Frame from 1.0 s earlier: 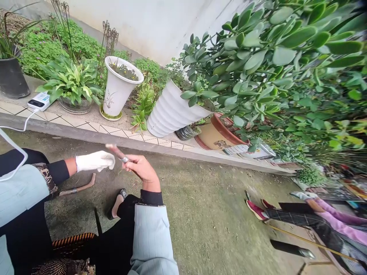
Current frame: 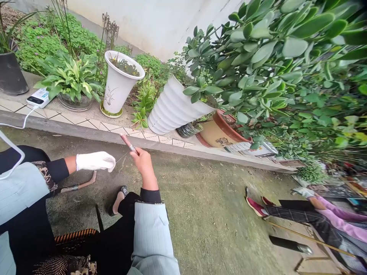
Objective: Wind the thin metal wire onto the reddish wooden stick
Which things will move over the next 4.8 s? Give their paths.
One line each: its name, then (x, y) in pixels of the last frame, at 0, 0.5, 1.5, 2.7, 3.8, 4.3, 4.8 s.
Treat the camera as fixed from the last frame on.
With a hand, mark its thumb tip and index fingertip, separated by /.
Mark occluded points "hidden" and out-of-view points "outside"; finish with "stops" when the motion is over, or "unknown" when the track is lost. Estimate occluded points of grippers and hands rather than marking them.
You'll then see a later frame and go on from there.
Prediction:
thin metal wire: (122, 157) (120, 153) (122, 154) (125, 150) (116, 151) (120, 148) (118, 151)
left hand: (115, 168)/(111, 171) (112, 160)/(110, 163) (116, 165)/(113, 168) (110, 155)/(115, 151) (102, 134)/(100, 140) (103, 147)/(110, 139) (103, 146)/(105, 147)
right hand: (131, 153)/(129, 153) (129, 159)/(126, 160) (128, 151)/(126, 151) (138, 148)/(135, 144) (141, 146)/(139, 141) stops

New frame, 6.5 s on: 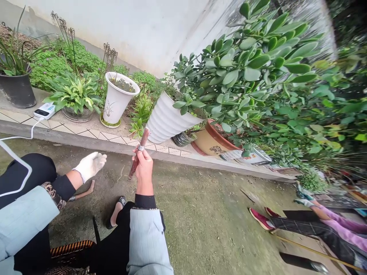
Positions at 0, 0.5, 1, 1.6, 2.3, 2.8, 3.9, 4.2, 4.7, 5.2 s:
reddish wooden stick: (139, 154) (134, 155) (136, 168) (143, 164) (119, 188) (131, 178) (123, 170) (120, 169) (117, 184) (115, 192)
thin metal wire: (122, 172) (126, 156) (122, 173) (124, 163) (114, 174) (118, 173) (114, 168) (110, 169) (109, 182) (107, 190)
left hand: (99, 154)/(100, 154) (122, 159)/(126, 158) (117, 175)/(114, 180) (112, 172)/(110, 178) (111, 162)/(109, 166) (115, 177)/(111, 182) (110, 172)/(108, 176) (104, 175)/(103, 180) (105, 182)/(101, 187) (103, 189)/(97, 193)
right hand: (139, 151)/(137, 147) (133, 151)/(131, 148) (129, 166)/(128, 166) (141, 161)/(138, 160) (119, 194)/(116, 193) (122, 179)/(121, 179) (120, 174)/(120, 175) (116, 171)/(116, 173) (115, 191)/(113, 190) (111, 194)/(111, 194)

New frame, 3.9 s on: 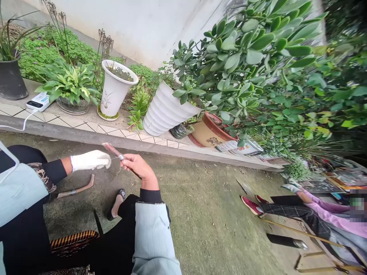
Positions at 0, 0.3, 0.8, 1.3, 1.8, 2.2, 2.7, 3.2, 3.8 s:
reddish wooden stick: (124, 160) (121, 160) (118, 174) (116, 183) (120, 164) (107, 186) (126, 169) (124, 160) (120, 163)
thin metal wire: (114, 159) (110, 160) (110, 173) (107, 181) (111, 169) (103, 180) (111, 169) stops
left hand: (110, 163)/(108, 167) (105, 166)/(103, 172) (106, 173)/(102, 178) (104, 180)/(98, 184) (105, 181)/(102, 185) (103, 174)/(100, 177) (103, 178)/(99, 182) stops
right hand: (121, 164)/(120, 166) (117, 162)/(116, 164) (116, 180)/(114, 180) (112, 185)/(111, 185) (118, 166)/(115, 166) (112, 188)/(108, 189) (120, 172)/(119, 171) (122, 164)/(119, 164) (119, 167)/(116, 167)

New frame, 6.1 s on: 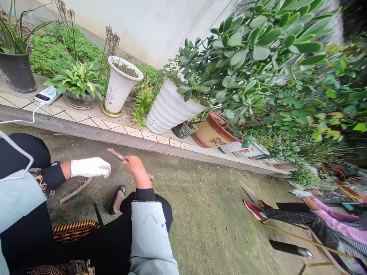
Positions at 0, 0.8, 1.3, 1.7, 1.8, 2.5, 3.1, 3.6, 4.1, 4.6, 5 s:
reddish wooden stick: (128, 163) (115, 182) (124, 170) (125, 155) (126, 161) (125, 163) (126, 157) (125, 154) (127, 161) (127, 165) (132, 152)
thin metal wire: (116, 166) (108, 171) (112, 166) (114, 159) (115, 163) (113, 164) (115, 160) (114, 155) (115, 157) (112, 163) (118, 157)
left hand: (109, 173)/(104, 178) (105, 162)/(100, 166) (106, 169)/(101, 172) (106, 169)/(102, 173) (105, 170)/(101, 173) (105, 170)/(100, 174) (108, 170)/(103, 174) (107, 167)/(104, 171) (107, 164)/(104, 170) (105, 168)/(101, 171) (109, 171)/(105, 177)
right hand: (123, 163)/(123, 164) (119, 182)/(116, 182) (120, 172)/(118, 173) (123, 158)/(120, 159) (122, 163)/(120, 163) (121, 166)/(120, 167) (122, 158)/(120, 159) (122, 158)/(118, 157) (121, 167)/(115, 163) (122, 167)/(120, 168) (129, 152)/(125, 151)

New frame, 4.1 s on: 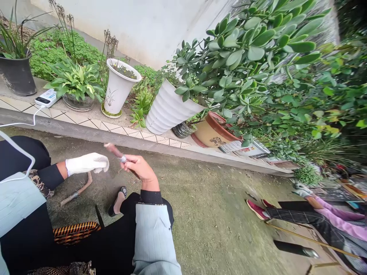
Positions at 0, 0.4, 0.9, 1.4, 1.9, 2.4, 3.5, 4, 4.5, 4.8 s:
reddish wooden stick: (126, 162) (127, 166) (131, 153) (115, 180) (123, 173) (127, 159) (124, 158) (122, 157) (119, 152) (115, 147)
thin metal wire: (115, 159) (112, 165) (117, 158) (107, 169) (112, 170) (116, 165) (112, 160) (109, 157) (106, 153) (106, 147)
left hand: (107, 166)/(104, 172) (105, 169)/(101, 172) (109, 173)/(105, 178) (103, 160)/(100, 164) (103, 170)/(100, 173) (105, 168)/(102, 172) (101, 162)/(99, 166) (98, 158)/(94, 160) (96, 156)/(91, 160) (104, 148)/(99, 154)
right hand: (121, 168)/(115, 164) (122, 169)/(120, 169) (128, 153)/(125, 152) (116, 186)/(107, 181) (120, 176)/(118, 177) (123, 163)/(120, 162) (120, 163)/(115, 160) (117, 157)/(116, 159) (113, 154)/(114, 156) (113, 152)/(110, 154)

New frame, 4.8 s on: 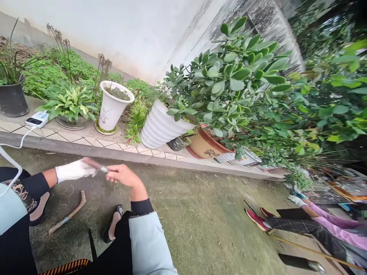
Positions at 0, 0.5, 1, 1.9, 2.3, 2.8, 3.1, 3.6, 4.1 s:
reddish wooden stick: (108, 171) (104, 186) (107, 194) (112, 180) (119, 179) (119, 167) (110, 197) (125, 170) (102, 198)
thin metal wire: (99, 170) (98, 181) (98, 190) (105, 180) (109, 181) (110, 172) (104, 189) (117, 181) (101, 185)
bent wooden stick with wire coil: (71, 216) (71, 216) (71, 216) (71, 216) (78, 209) (78, 208) (83, 205) (78, 207) (70, 211)
left hand: (97, 172)/(92, 178) (99, 179)/(93, 184) (97, 188)/(90, 191) (103, 183)/(100, 187) (103, 189)/(97, 194) (104, 185)/(99, 191) (103, 186)/(96, 189) (104, 178)/(99, 183) (103, 173)/(100, 176)
right hand: (106, 177)/(103, 179) (106, 189)/(101, 188) (106, 196)/(105, 197) (111, 186)/(109, 188) (113, 181)/(114, 182) (117, 170)/(116, 173) (111, 198)/(109, 200) (123, 172)/(122, 174) (105, 201)/(102, 202)

